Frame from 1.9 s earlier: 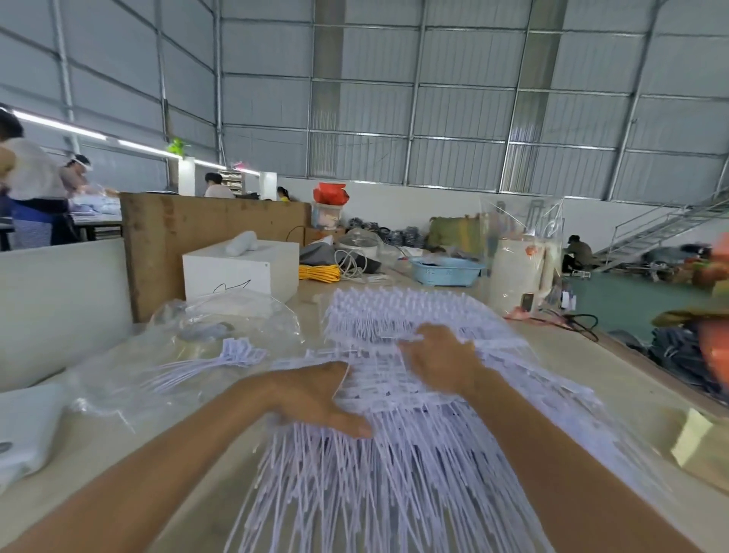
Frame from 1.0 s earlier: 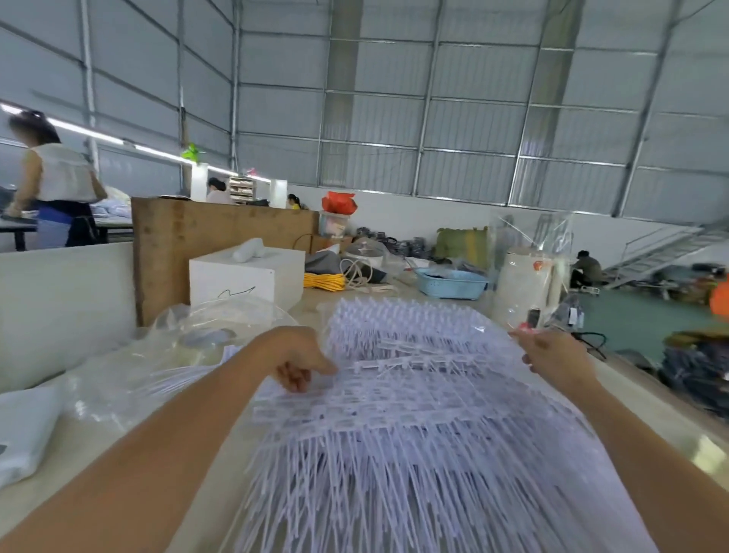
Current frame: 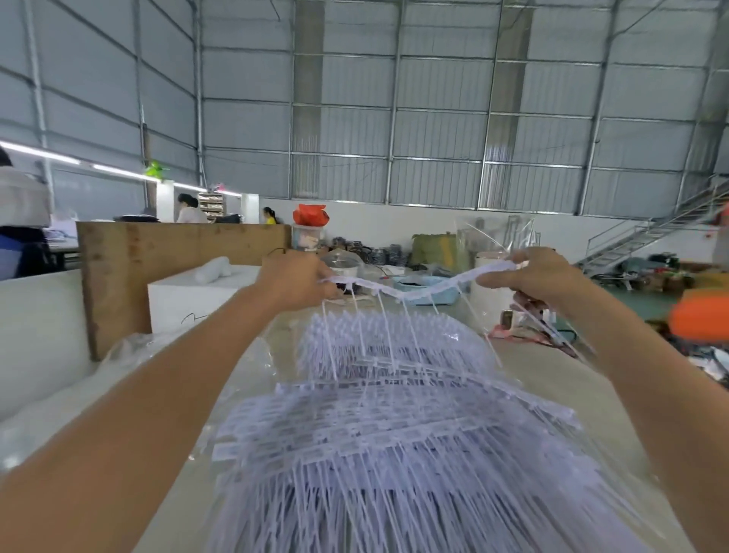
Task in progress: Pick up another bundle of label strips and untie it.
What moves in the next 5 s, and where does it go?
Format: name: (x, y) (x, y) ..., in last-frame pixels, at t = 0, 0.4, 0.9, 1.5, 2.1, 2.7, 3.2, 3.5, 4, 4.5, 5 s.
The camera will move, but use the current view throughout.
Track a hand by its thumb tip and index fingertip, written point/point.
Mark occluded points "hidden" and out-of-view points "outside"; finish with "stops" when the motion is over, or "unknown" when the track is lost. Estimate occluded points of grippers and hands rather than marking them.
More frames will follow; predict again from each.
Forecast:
white plastic label tie strip: (416, 296) (374, 394) (374, 391) (344, 386) (341, 388) (352, 396) (343, 396) (344, 392) (351, 393) stops
left hand: (333, 283)/(334, 281) (284, 393)/(268, 393) (442, 382)/(439, 388) (438, 362)/(431, 357) (456, 357)/(445, 346) (446, 381)/(445, 384) (449, 366)/(436, 383) (444, 370)/(439, 383) (449, 384)/(456, 384) (435, 374)/(424, 390) (426, 361)/(421, 383)
right hand: (476, 277)/(496, 269) (457, 384)/(470, 389) (465, 362)/(462, 376) (462, 357)/(456, 359) (459, 342)/(463, 347) (451, 361)/(458, 371) (454, 362)/(458, 372) (463, 357)/(465, 365) (461, 333)/(466, 343) (442, 356)/(450, 365) (442, 365)/(443, 373)

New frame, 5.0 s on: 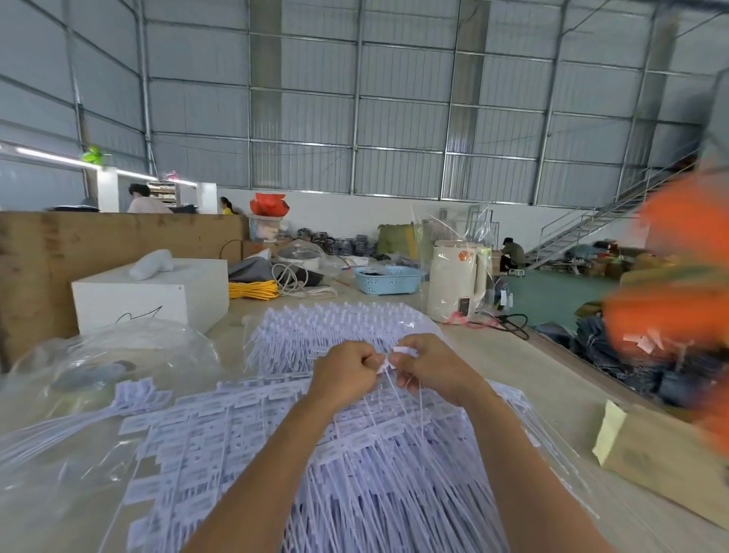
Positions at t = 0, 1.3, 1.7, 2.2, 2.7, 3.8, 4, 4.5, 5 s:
white plastic label tie strip: (298, 388) (353, 370) (356, 364) (363, 362) (352, 360) (362, 358) (365, 356) (363, 368) (361, 367)
left hand: (377, 353)/(372, 376) (368, 371)/(365, 347) (368, 360)/(361, 378) (362, 357)/(356, 367) (356, 349)/(355, 367) (360, 348)/(354, 373) (361, 348)/(357, 369) (357, 358)/(364, 376) (354, 371)/(357, 361)
right hand: (392, 356)/(393, 364) (369, 353)/(374, 360) (374, 351)/(371, 360) (377, 352)/(374, 354) (426, 301)/(427, 297) (368, 360)/(368, 354) (370, 355)/(370, 352) (460, 284)/(463, 281) (361, 363)/(362, 364)

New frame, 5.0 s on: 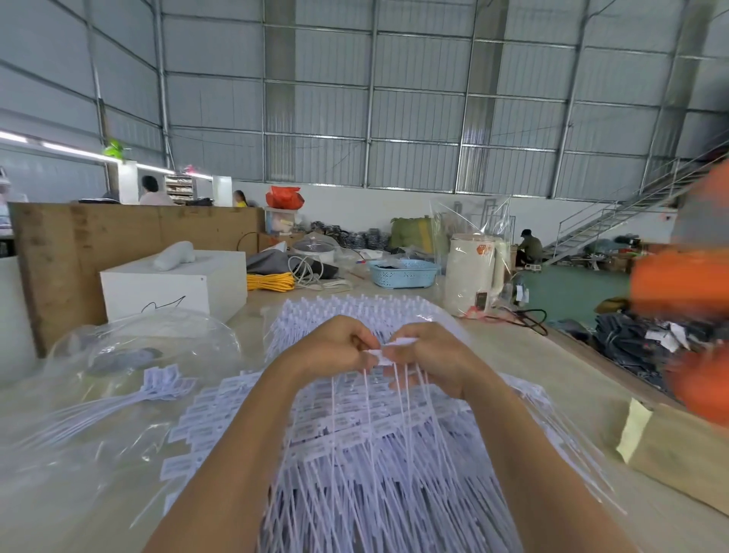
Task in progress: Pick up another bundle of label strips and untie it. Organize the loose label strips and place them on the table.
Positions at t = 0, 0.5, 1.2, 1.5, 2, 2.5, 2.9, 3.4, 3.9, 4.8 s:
white plastic label tie strip: (383, 358) (383, 354) (378, 352) (477, 310) (421, 314) (296, 291) (134, 375) (153, 381) hidden hidden
short white plastic label tie strip: hidden hidden hidden hidden hidden hidden hidden hidden (310, 370) (370, 354)
left hand: (375, 362)/(379, 353) (374, 354)/(367, 369) (360, 357)/(360, 372) (372, 349)/(376, 361) (433, 332)/(432, 313) (271, 301)/(287, 309) (107, 390)/(111, 387) (129, 391)/(133, 371) (282, 345)/(294, 346) (392, 359)/(377, 351)
right hand: (382, 354)/(384, 355) (382, 361)/(382, 351) (390, 348)/(385, 343) (466, 278)/(472, 273) (416, 270)/(422, 272) (296, 268)/(303, 264) (220, 384)/(228, 358) (213, 386)/(213, 375) (326, 338)/(324, 337) (391, 320)/(377, 350)

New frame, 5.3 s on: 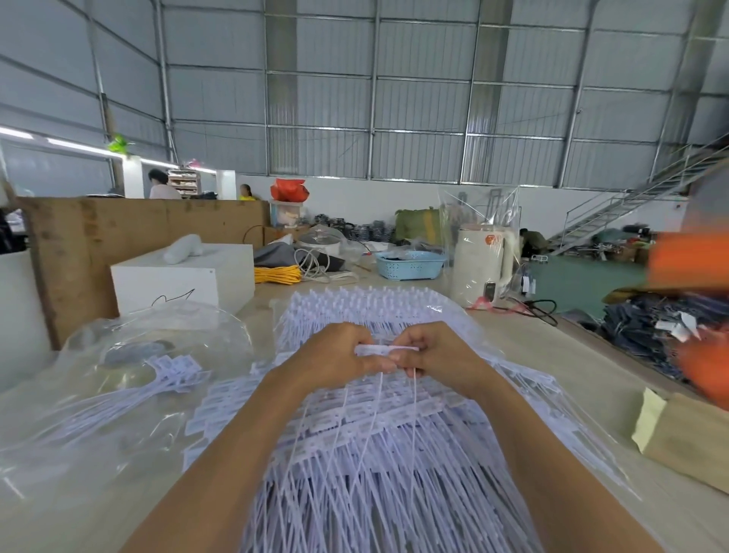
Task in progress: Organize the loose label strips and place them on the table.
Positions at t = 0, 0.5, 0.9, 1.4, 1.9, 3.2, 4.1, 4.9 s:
short white plastic label tie strip: (370, 352) (380, 350) (364, 348) (352, 343) (364, 334) (363, 327) (369, 334) (388, 342)
left hand: (391, 361)/(370, 359) (386, 338)/(381, 359) (356, 355)/(374, 343) (368, 351)/(355, 328) (358, 321)/(351, 346) (362, 342)/(366, 306) (362, 327)/(356, 338) (374, 344)/(384, 333)
right hand: (388, 355)/(392, 358) (427, 318)/(434, 320) (422, 295)/(420, 299) (362, 341)/(357, 341) (370, 333)/(374, 336) (363, 326)/(371, 323) (373, 330)/(373, 336) (391, 326)/(394, 334)

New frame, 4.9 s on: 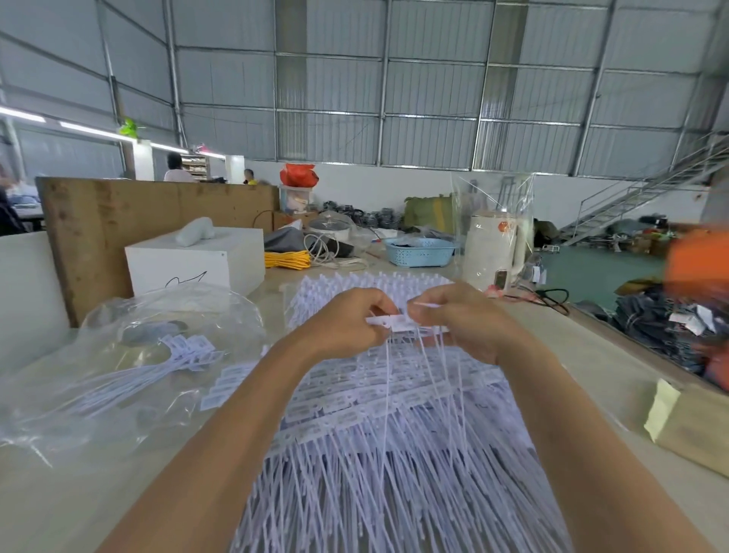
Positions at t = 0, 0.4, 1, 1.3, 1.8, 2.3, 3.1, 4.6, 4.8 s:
short white plastic label tie strip: (401, 326) (400, 312) (398, 312) (459, 318) (400, 306) (434, 291) (178, 338) hidden hidden
left hand: (387, 328)/(397, 318) (389, 294)/(382, 304) (387, 303)/(375, 307) (396, 295)/(385, 308) (389, 299)/(382, 316) (433, 301)/(410, 293) (138, 346)/(159, 340) (355, 322)/(378, 303) (361, 336)/(380, 322)
right hand: (405, 310)/(407, 319) (397, 304)/(402, 303) (395, 308)/(399, 309) (452, 281)/(453, 279) (390, 296)/(395, 301) (425, 266)/(426, 269) (218, 342)/(232, 354) (484, 348)/(490, 370) (483, 346)/(487, 368)

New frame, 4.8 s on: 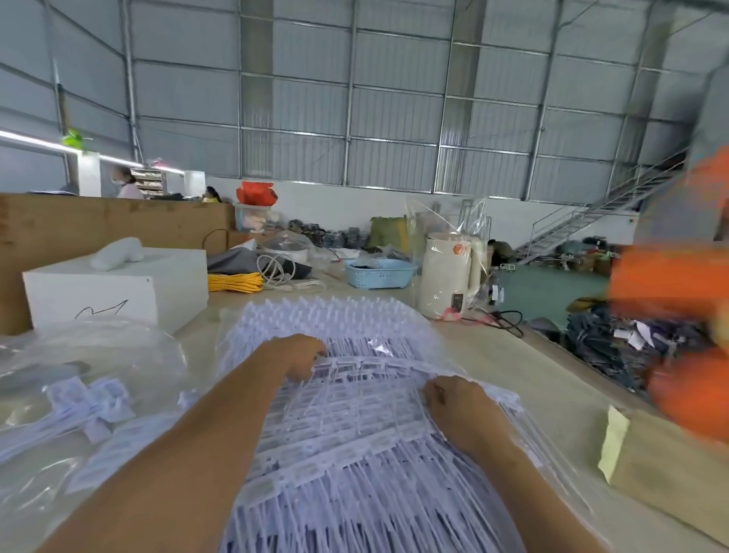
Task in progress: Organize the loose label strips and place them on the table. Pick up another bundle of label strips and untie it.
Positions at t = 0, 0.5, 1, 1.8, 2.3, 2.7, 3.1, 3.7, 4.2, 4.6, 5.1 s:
white plastic label tie strip: (399, 366) (407, 326) (300, 364) (371, 408) (280, 397) (271, 399) (282, 398) (264, 397) (264, 395) (248, 398) (228, 398)
left hand: (302, 370)/(325, 353) (381, 293)/(355, 292) (236, 325)/(198, 338) (378, 422)/(357, 401) (393, 394)/(351, 401) (427, 376)/(415, 405) (422, 375)/(419, 412) (386, 370)/(388, 363) (378, 350)/(369, 387) (366, 363)/(371, 383) (344, 371)/(349, 355)
right hand: (430, 380)/(435, 404) (462, 375)/(455, 372) (391, 383)/(381, 380) (434, 431)/(432, 417) (432, 409)/(425, 410) (430, 390)/(424, 390) (489, 341)/(485, 338) (385, 358)/(386, 356) (384, 358)/(387, 359) (470, 293)/(466, 297) (351, 367)/(354, 360)

